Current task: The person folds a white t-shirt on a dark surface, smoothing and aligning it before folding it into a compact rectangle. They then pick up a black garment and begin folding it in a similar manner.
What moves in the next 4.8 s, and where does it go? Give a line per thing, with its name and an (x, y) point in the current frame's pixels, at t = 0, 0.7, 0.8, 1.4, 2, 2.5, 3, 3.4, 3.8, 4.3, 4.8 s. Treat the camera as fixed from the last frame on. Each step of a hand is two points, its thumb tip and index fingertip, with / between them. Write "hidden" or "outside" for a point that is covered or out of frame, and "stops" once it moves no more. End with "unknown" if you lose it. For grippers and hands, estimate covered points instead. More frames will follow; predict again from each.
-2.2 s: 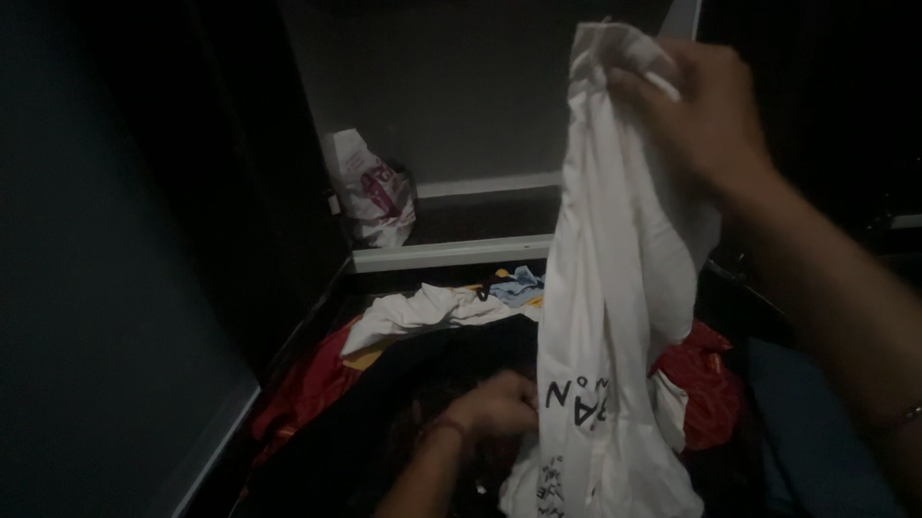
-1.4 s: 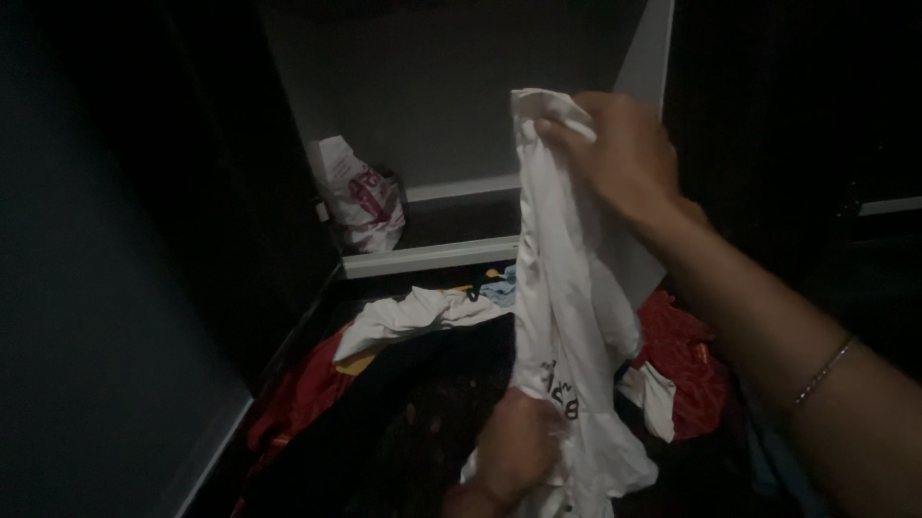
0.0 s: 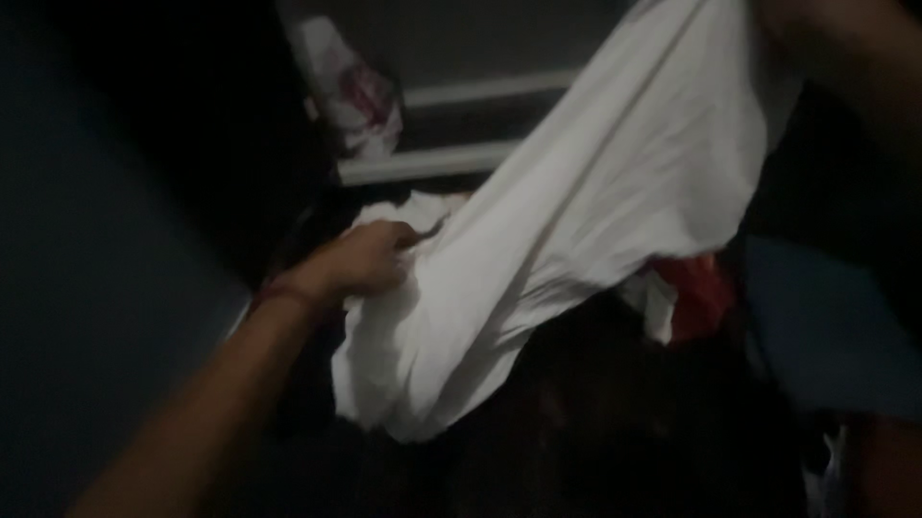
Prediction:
white t-shirt: (562, 216) (554, 201) (555, 205) (512, 267) (491, 405) (491, 399) (494, 376) (480, 370) (481, 379) (478, 400) (474, 401)
left hand: (400, 268)/(419, 246) (393, 260)/(389, 217) (385, 244)/(380, 217) (375, 328)/(390, 314) (520, 383)/(513, 384) (445, 386)/(437, 357) (454, 433)/(462, 415) (441, 380)/(447, 363) (408, 458)/(435, 414) (507, 379)/(503, 349) (536, 370)/(535, 335)
right hand: (752, 3)/outside (710, 59)/(718, 64) (709, 66)/(715, 70) (712, 269)/(688, 253) (582, 398)/(577, 382) (628, 384)/(635, 354) (610, 458)/(591, 425) (634, 450)/(615, 420) (639, 483)/(612, 442) (575, 387)/(585, 357) (547, 371)/(552, 344)

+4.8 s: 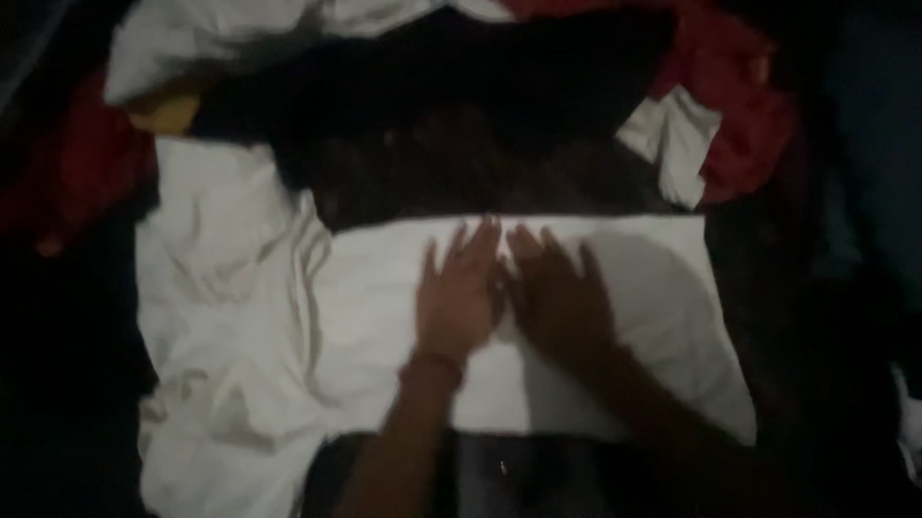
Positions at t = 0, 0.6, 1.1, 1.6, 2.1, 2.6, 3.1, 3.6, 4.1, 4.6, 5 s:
white t-shirt: (411, 328) (395, 316) (399, 316) (419, 327) (409, 345) (395, 329) (393, 347) (394, 311) (386, 320) (408, 323) (390, 324)
left hand: (497, 274)/(494, 222) (481, 282)/(473, 238) (491, 297)/(483, 244) (470, 311)/(443, 265) (401, 348)/(383, 286) (379, 416)/(396, 386) (328, 346)/(322, 313) (323, 431)/(351, 372) (372, 407)/(364, 388) (408, 297)/(389, 253) (496, 293)/(488, 247)
right hand: (513, 277)/(519, 235) (518, 277)/(527, 233) (529, 284)/(550, 235) (539, 324)/(562, 275) (611, 339)/(612, 280) (735, 438)/(698, 392) (726, 383)/(715, 352) (737, 454)/(689, 393) (690, 428)/(681, 406) (633, 306)/(651, 260) (518, 284)/(528, 238)

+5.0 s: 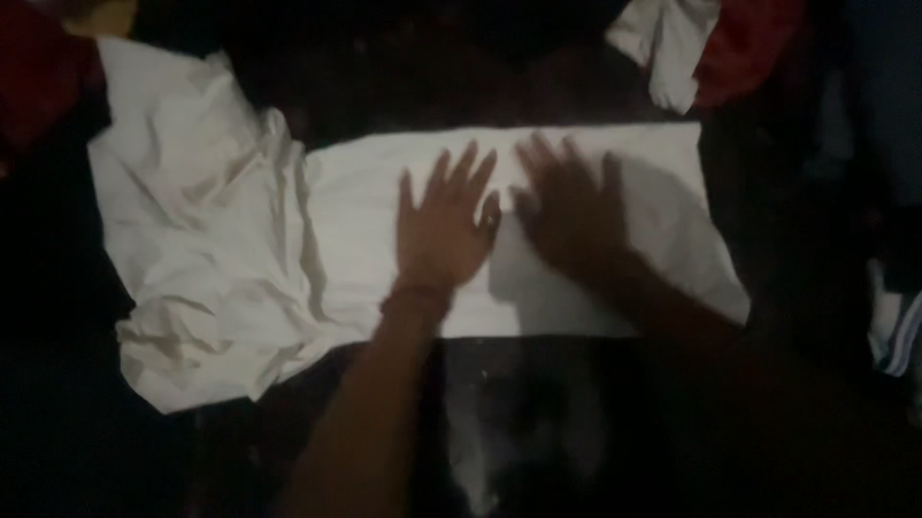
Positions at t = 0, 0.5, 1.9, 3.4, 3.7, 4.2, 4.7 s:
white t-shirt: (389, 237) (393, 237) (413, 255) (408, 236) (408, 232) (424, 240) (422, 248)
left hand: (493, 202)/(484, 158) (367, 202)/(349, 167) (201, 259)/(208, 257) (218, 232)/(171, 220) (259, 301)/(253, 314) (219, 317)/(186, 281) (200, 412)/(204, 303)
right hand: (516, 194)/(525, 148) (633, 194)/(653, 149) (631, 329)/(609, 270) (601, 248)/(610, 194) (670, 251)/(708, 230) (683, 262)/(722, 235) (707, 241)/(713, 247)

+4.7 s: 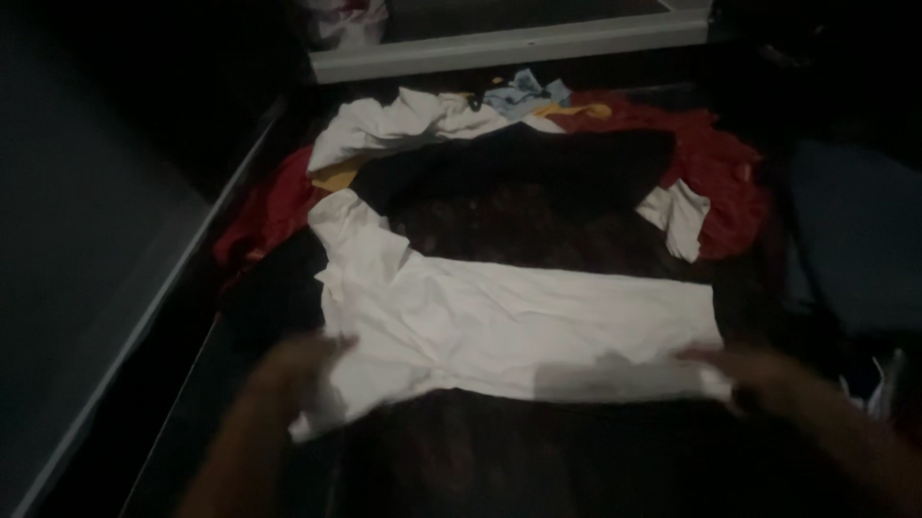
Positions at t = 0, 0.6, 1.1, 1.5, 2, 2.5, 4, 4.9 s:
white t-shirt: (490, 327) (507, 171) (512, 144) (544, 315) (503, 313) (485, 310) (480, 303) (532, 346)
left hand: (335, 412)/(344, 344) (279, 154)/(279, 135) (268, 179)/(251, 171) (393, 365)/(362, 333) (590, 415)/(600, 384) (562, 332)/(546, 312) (522, 287)/(522, 258) (444, 354)/(434, 358)
right hand: (693, 348)/(703, 357) (805, 106)/(796, 108) (829, 126)/(822, 133) (756, 360)/(762, 372) (636, 297)/(649, 271) (608, 336)/(602, 331) (598, 305)/(604, 270) (687, 319)/(706, 293)

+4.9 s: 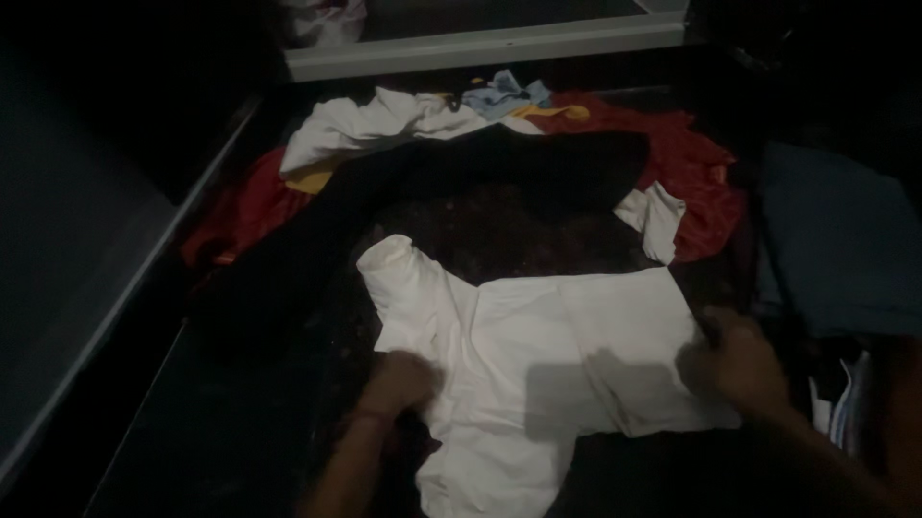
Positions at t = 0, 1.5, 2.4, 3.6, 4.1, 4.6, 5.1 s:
white t-shirt: (526, 363) (535, 362) (521, 351) (535, 357) (533, 358) (522, 332) (521, 352)
left hand: (434, 369)/(423, 373) (359, 388)/(371, 378) (342, 245)/(348, 248) (504, 344)/(493, 345) (466, 361)/(475, 342) (474, 463)/(463, 423) (477, 493)/(496, 465)
right hand: (684, 337)/(703, 309) (596, 363)/(609, 322) (593, 360)/(605, 325) (506, 425)/(534, 361) (552, 385)/(531, 359) (525, 354)/(524, 337) (516, 433)/(510, 425)

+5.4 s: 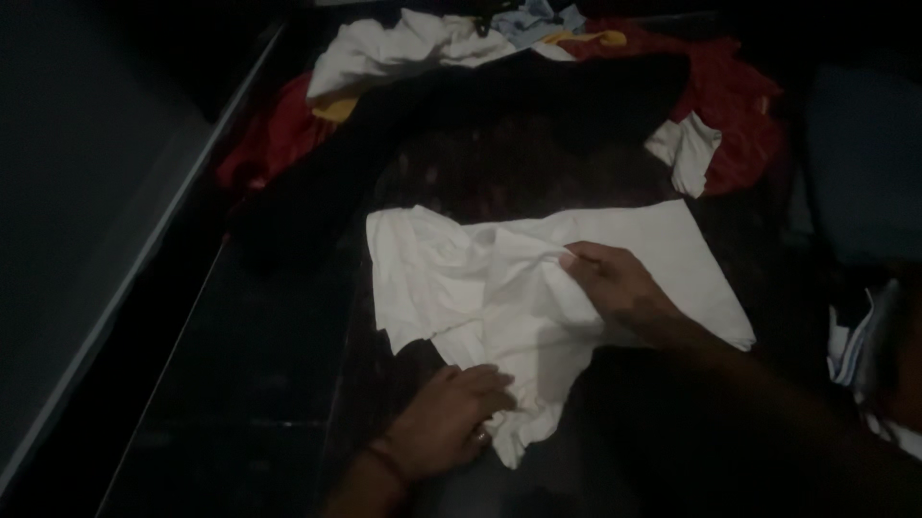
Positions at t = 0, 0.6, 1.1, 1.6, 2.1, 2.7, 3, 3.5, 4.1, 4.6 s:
white t-shirt: (540, 295) (553, 285) (553, 293) (554, 289) (672, 227) (699, 285) (690, 290) (616, 312) (630, 302) (615, 313)
left hand: (484, 427)/(509, 405) (482, 307)/(486, 335) (436, 300)/(431, 322) (448, 283)/(440, 280) (692, 206)/(670, 185) (636, 283)/(619, 275) (621, 252)/(575, 224) (541, 327)/(522, 336) (520, 309)/(511, 303) (591, 311)/(579, 283)
right hand: (565, 259)/(558, 267) (532, 375)/(527, 367) (525, 373)/(508, 325) (504, 342)/(502, 309) (753, 203)/(716, 206) (735, 293)/(746, 298) (733, 300)/(761, 293) (662, 281)/(675, 272) (734, 249)/(733, 253) (649, 320)/(656, 289)

